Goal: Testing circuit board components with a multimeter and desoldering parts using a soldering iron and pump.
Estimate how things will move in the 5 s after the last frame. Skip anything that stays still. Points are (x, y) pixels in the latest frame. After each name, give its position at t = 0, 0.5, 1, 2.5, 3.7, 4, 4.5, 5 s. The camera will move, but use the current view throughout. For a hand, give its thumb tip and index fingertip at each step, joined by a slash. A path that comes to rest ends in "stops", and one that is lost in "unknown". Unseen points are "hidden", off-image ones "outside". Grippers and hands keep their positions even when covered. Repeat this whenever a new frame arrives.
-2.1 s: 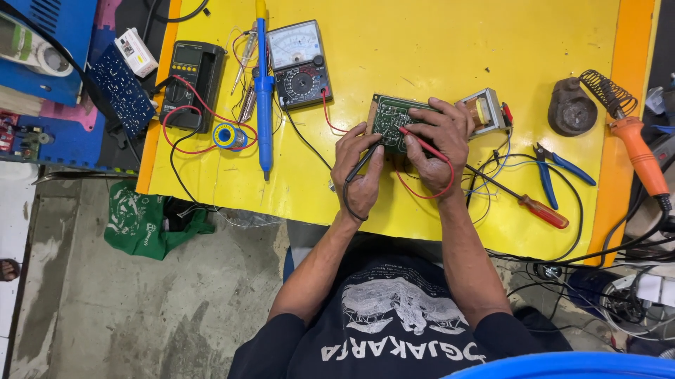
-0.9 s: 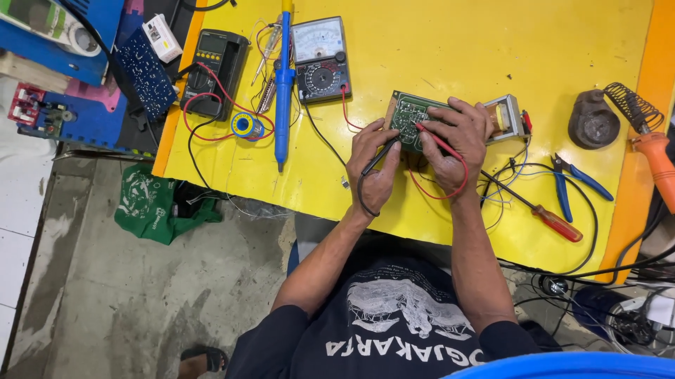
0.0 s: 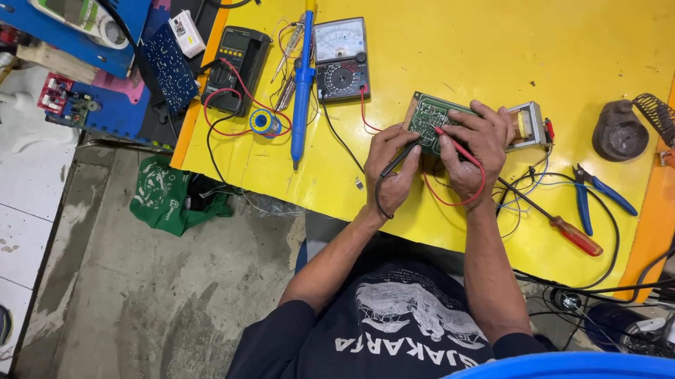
blue circuit board: (170, 68) (170, 68) (170, 68) (334, 87) (371, 118) (365, 121) (363, 127) (356, 134)
red multimeter probe: (457, 146) (460, 144) (463, 139) stops
black multimeter probe: (398, 159) (408, 162) (435, 157) stops
left hand: (417, 147)/(415, 135) (421, 152)/(421, 134) (419, 147)/(434, 124) (295, 115)/(304, 106) (328, 130)/(335, 120) (319, 128)/(326, 118) (319, 129)/(327, 121) (313, 134)/(320, 126)
right hand: (439, 135)/(443, 129) (441, 132)/(446, 126) (444, 126)/(450, 120) stops

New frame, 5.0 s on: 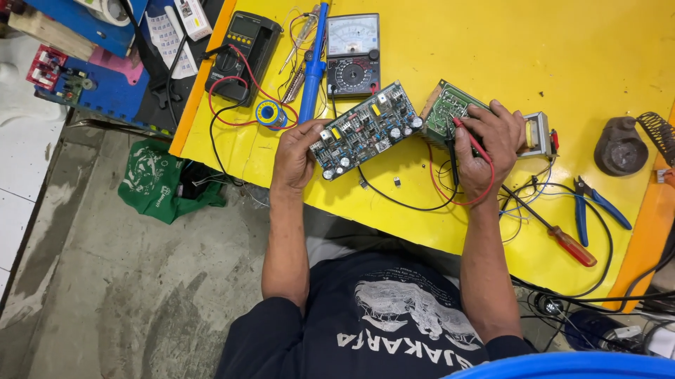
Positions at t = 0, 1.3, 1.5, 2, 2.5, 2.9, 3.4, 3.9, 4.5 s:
blue circuit board: (365, 131) (370, 161) (368, 161) (367, 161) (367, 162) (368, 161) (368, 156) (367, 158) (361, 150)
red multimeter probe: (471, 140) (447, 190) (443, 190) (440, 189) (441, 190) (435, 186) (435, 179) (435, 180) (383, 200)
left hand: (321, 127)/(329, 119) (332, 142)/(340, 140) (332, 142)/(339, 140) (332, 143)/(339, 139) (331, 141)/(339, 138) (332, 142)/(338, 139) (328, 144)/(335, 142) (327, 144)/(335, 140) (329, 152)/(337, 144)
right hand: (457, 127)/(461, 122) (433, 167)/(434, 156) (434, 164)/(431, 154) (443, 163)/(433, 152) (438, 170)/(433, 158) (420, 170)/(425, 156) (422, 161)/(427, 144) (421, 161)/(426, 144) (355, 205)/(368, 179)

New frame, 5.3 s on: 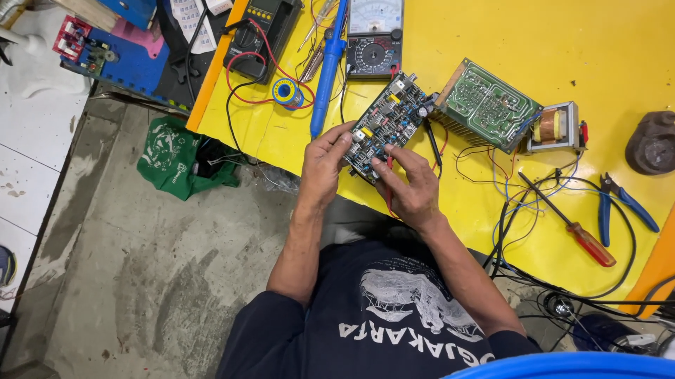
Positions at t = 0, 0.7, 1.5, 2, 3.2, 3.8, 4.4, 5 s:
blue circuit board: (387, 126) (386, 128) (376, 113) (355, 85) (367, 73) (383, 111) (386, 109) (399, 94)
green circuit board with heatsink: (490, 104) (490, 104) (490, 104) (490, 104) (490, 104) (497, 89) (509, 82) (509, 82)
red multimeter probe: (389, 179) (403, 181) (467, 179) (430, 172) (403, 179) (505, 103) (449, 179) (396, 207)
black multimeter probe: (432, 142) (432, 142) (432, 142) (432, 142) (403, 141) hidden hidden (397, 185)
left hand: (348, 136)/(355, 122) (361, 143)/(363, 124) (334, 136)/(338, 115) (309, 129)/(310, 107) (318, 113)/(321, 87) (342, 142)/(344, 122) (348, 142)/(349, 121) (381, 117)/(386, 92)
right hand: (380, 172)/(372, 160) (384, 176)/(391, 160) (454, 163)/(457, 147) (427, 149)/(425, 140) (401, 153)/(394, 145) (460, 118)/(506, 70) (426, 158)/(429, 153) (383, 191)/(383, 191)

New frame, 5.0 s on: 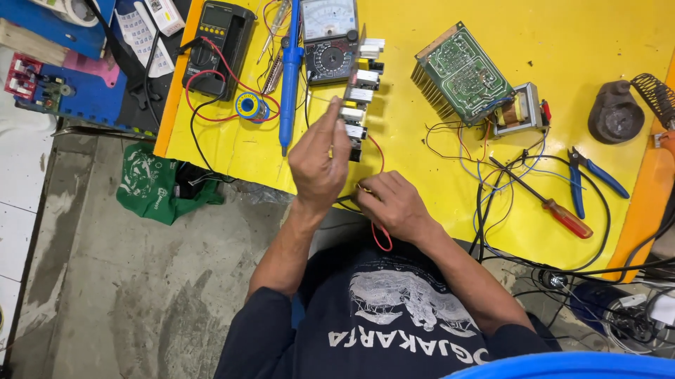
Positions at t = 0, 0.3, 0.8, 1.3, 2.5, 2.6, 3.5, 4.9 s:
blue circuit board: (359, 97) (388, 97) (385, 113) stops
red multimeter probe: (371, 208) (409, 242) (470, 219) (442, 179) (425, 182) stops
black multimeter probe: (348, 197) (382, 214) (420, 194) (360, 188) (368, 177) stops
left hand: (340, 124)/(341, 98) (390, 147)/(393, 130) (358, 165)/(367, 146) (348, 181)/(353, 171) (388, 168)/(389, 158) stops
right hand: (357, 195)/(357, 195) (384, 216)/(382, 212) (439, 200)/(442, 195) (417, 161)/(422, 152) (403, 167)/(406, 160) stops

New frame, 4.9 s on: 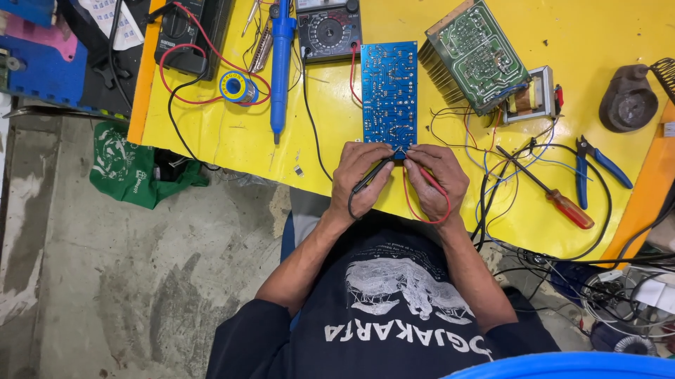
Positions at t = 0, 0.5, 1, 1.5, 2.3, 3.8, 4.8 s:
red multimeter probe: (428, 177) (427, 177) (428, 177) (446, 154) stops
black multimeter probe: (370, 175) (370, 176) (371, 177) (316, 140) (338, 131) (338, 131) hidden
blue desoldering pump: (283, 34) (283, 34) (283, 34) (278, 33) (279, 33) (376, 195) (317, 112)
orange soldering iron: hidden hidden hidden outside outside (527, 180) (470, 196)
left hand: (392, 163)/(394, 153) (392, 163)/(393, 155) (393, 165)/(394, 155) (307, 134)/(315, 116) (296, 73)/(273, 70) (368, 217)/(362, 191) (307, 139)/(327, 77)
right hand: (405, 161)/(408, 154) (406, 161)/(408, 154) (405, 161)/(409, 153) (529, 172)/(532, 152) outside/(663, 209) (519, 184)/(541, 159) (466, 192)/(470, 182)

